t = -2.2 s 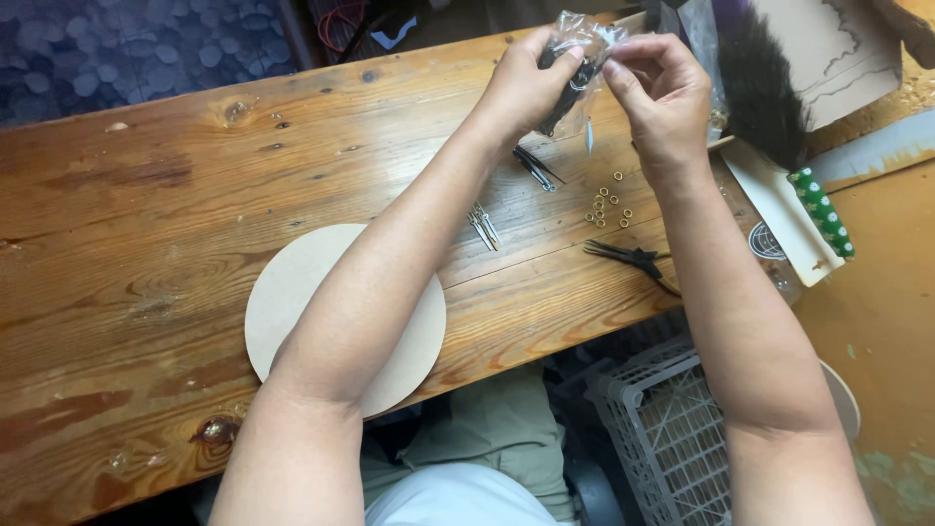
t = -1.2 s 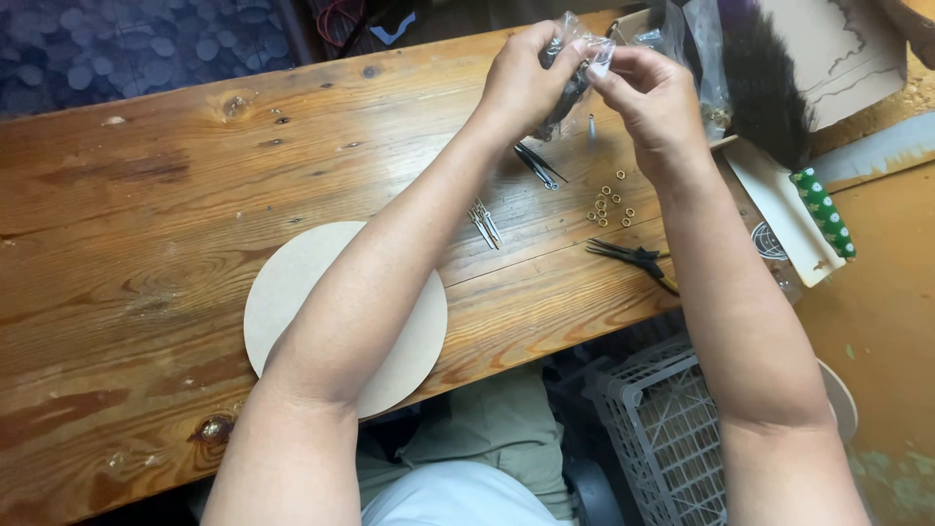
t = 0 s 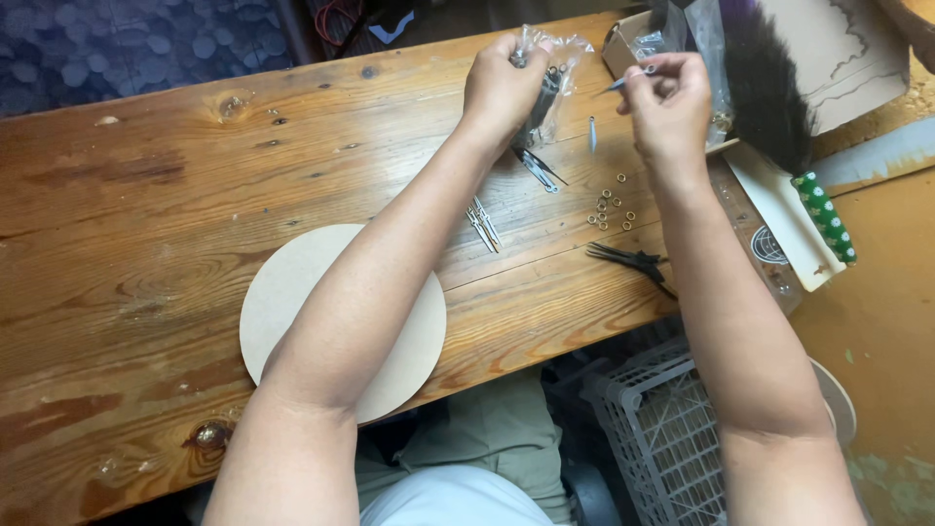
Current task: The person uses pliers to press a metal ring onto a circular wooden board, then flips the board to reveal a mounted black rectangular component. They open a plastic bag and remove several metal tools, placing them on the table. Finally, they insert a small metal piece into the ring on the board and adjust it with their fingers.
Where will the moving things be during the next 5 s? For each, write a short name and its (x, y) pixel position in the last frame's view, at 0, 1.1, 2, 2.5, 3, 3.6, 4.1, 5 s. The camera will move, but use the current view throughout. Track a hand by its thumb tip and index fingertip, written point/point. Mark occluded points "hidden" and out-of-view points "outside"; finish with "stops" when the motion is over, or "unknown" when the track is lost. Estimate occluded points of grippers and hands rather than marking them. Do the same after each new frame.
clear plastic bag of short clock hands: (546, 80) (572, 86) (566, 88) (546, 94) (537, 92) (519, 73) (515, 67) (694, 74)
bunch of short black clock hands: hidden hidden (616, 73) (611, 89) (586, 118) (561, 120) (576, 112) (584, 109)
short black clock hand: (628, 80) (587, 143) (587, 143) (587, 143) hidden hidden hidden hidden
left hand: (547, 43)/(540, 66) (580, 72)/(582, 66) (560, 80)/(557, 75) (541, 83)/(540, 87) (531, 77)/(530, 79) (515, 57)/(506, 63) (514, 47)/(507, 47) (660, 52)/(665, 49)
right hand: (633, 68)/(646, 64) (598, 78)/(604, 69) (640, 56)/(641, 61) (641, 68)/(645, 74) (620, 84)/(626, 87) (575, 89)/(600, 95) (586, 134)/(586, 118) (763, 49)/(759, 59)

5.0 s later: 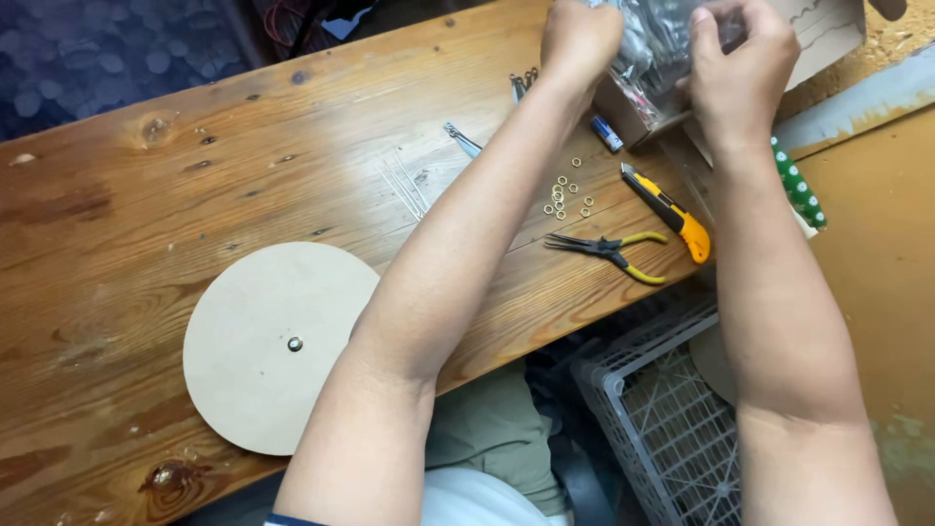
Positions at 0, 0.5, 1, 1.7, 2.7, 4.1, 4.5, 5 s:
clear plastic bag of short clock hands: (631, 44) (665, 71) (618, 53) stops
clear plastic bag of long clock hands: (701, 37) (726, 33) (687, 27) (543, 47) (483, 77) (439, 87) (432, 86) (427, 89)
left hand: (599, 23)/(605, 19) (630, 32)/(610, 13) outside/(644, 3) (503, 3)/(525, 37) (469, 31)/(469, 33) (417, 33)/(424, 30) (414, 39)/(414, 41) (397, 39)/(402, 37)
right hand: (703, 10)/(700, 20) outside/(753, 22) outside (546, 33)/(551, 16) (473, 45)/(489, 50) (449, 51)/(461, 52) (457, 38)/(468, 42) (475, 22)/(492, 28)

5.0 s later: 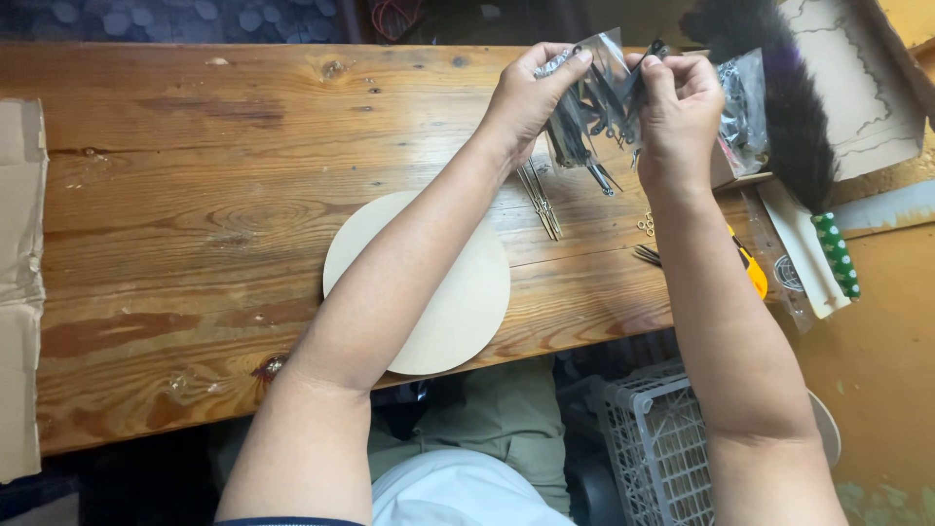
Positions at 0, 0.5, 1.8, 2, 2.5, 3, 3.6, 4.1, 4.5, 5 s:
clear plastic bag of long clock hands: (590, 99) (597, 98) (581, 118) (573, 110) (551, 98) (529, 90) (528, 92) (528, 94) (565, 91) (615, 102)
bunch of long clock hands: (640, 80) (658, 75) (628, 141) (626, 140) (627, 127) (594, 145) (573, 157) (586, 150) (583, 163) (583, 163)
left hand: (589, 53)/(585, 53) (577, 35)/(600, 39) (557, 49)/(559, 82) (552, 42)/(556, 73) (527, 33)/(529, 63) (500, 22)/(509, 50) (497, 21)/(509, 49) (502, 23)/(515, 49) (546, 22)/(562, 24) (603, 30)/(623, 37)
right hand: (651, 57)/(663, 66) (680, 45)/(689, 56) (619, 114)/(616, 116) (626, 116)/(627, 116) (642, 107)/(639, 111) (617, 106)/(626, 112) (572, 136)/(597, 130) (571, 152)/(585, 144) (609, 96)/(622, 60) (649, 98)/(658, 124)

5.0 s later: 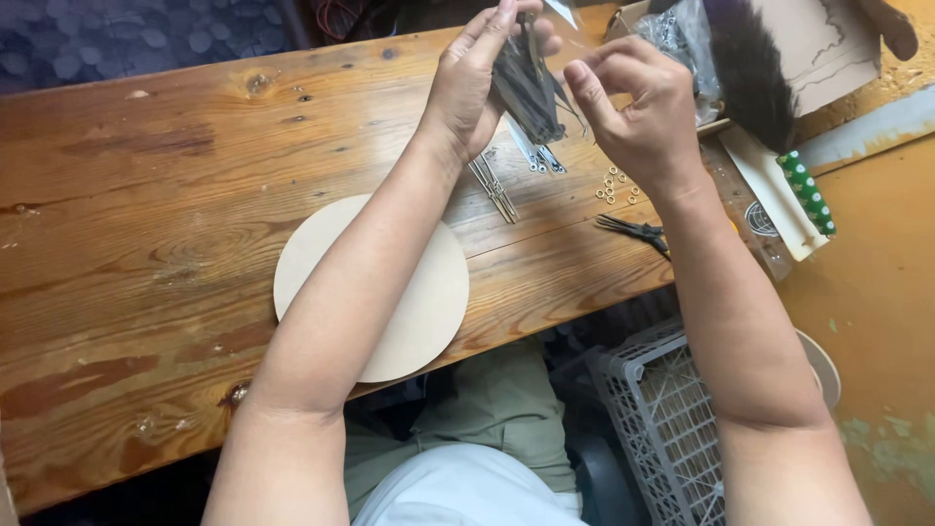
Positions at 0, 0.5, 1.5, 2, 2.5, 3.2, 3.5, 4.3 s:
clear plastic bag of long clock hands: (538, 76) (571, 79) (678, 46) (678, 37) (667, 39) (667, 39) (667, 39) hidden
short black clock hand: hidden hidden (602, 124) (602, 124) (606, 126) (612, 113) (636, 89) (345, 201)
left hand: (510, 2)/(534, 5) (548, 8)/(573, 18) (301, 140)/(320, 157) (251, 247)/(263, 245) (248, 293)/(263, 292) (215, 301)/(237, 299) (225, 292)/(244, 288) (313, 218)/(321, 205)
right hand: (567, 67)/(586, 92) (601, 67)/(602, 79) (702, 33)/(716, 5) (702, 32)/(706, 30) (612, 103)/(625, 113) (614, 87)/(627, 98) (644, 54)/(651, 60) (344, 215)/(343, 179)

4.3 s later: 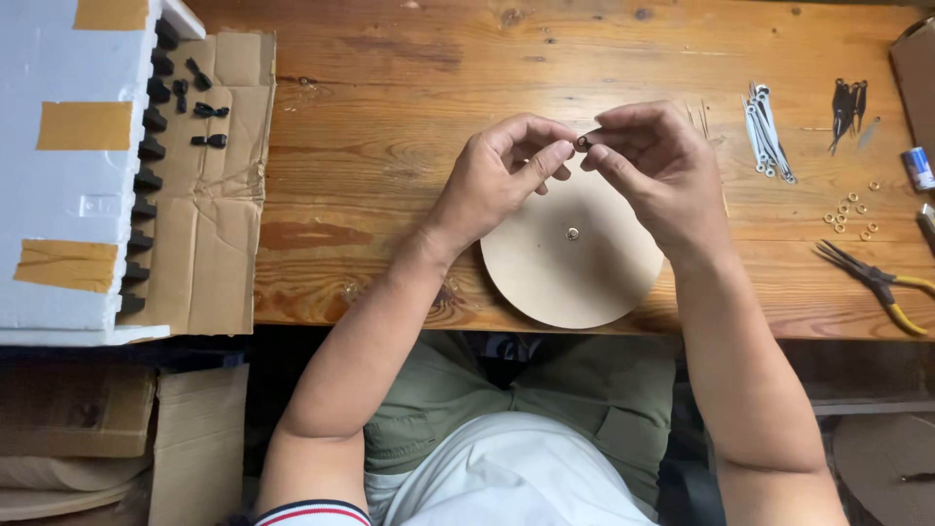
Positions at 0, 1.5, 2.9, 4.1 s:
short black clock hand: (596, 142) (590, 229) stops
left hand: (570, 148)/(576, 139) (548, 243)/(550, 243) (543, 235)/(558, 233) (544, 225)/(545, 242)
right hand: (592, 154)/(603, 119) (600, 233)/(592, 226) (582, 238)/(578, 227) (586, 232)/(580, 225)

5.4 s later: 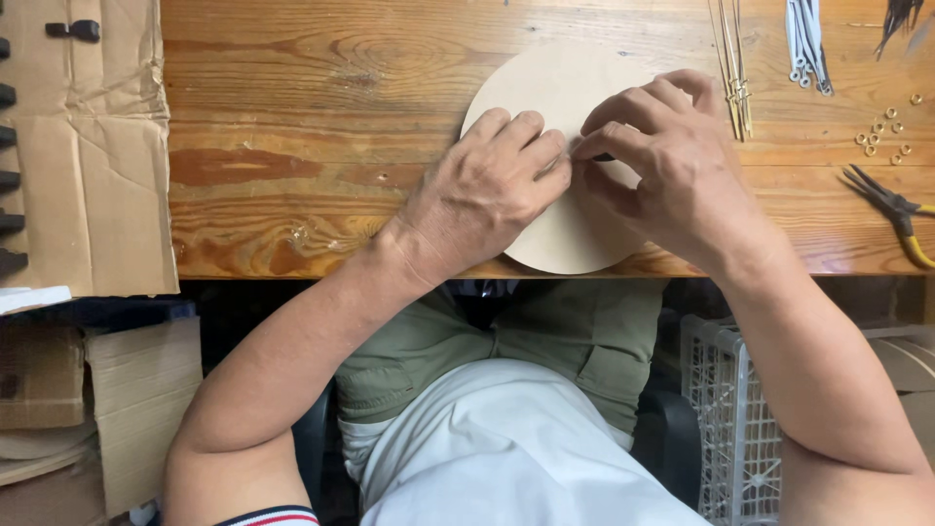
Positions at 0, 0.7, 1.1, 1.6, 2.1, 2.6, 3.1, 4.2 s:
left hand: (537, 154)/(549, 166) (539, 162)/(545, 173) (537, 159)/(547, 168) (537, 164)/(544, 172) (534, 161)/(546, 173) (534, 163)/(542, 180) (532, 157)/(543, 184) (534, 167)/(548, 176)
right hand: (576, 164)/(579, 152) (576, 165)/(580, 158) (580, 161)/(581, 160) (591, 165)/(585, 156) (591, 148)/(590, 148) (596, 154)/(588, 154) (596, 144)/(610, 156) (592, 134)/(620, 144)

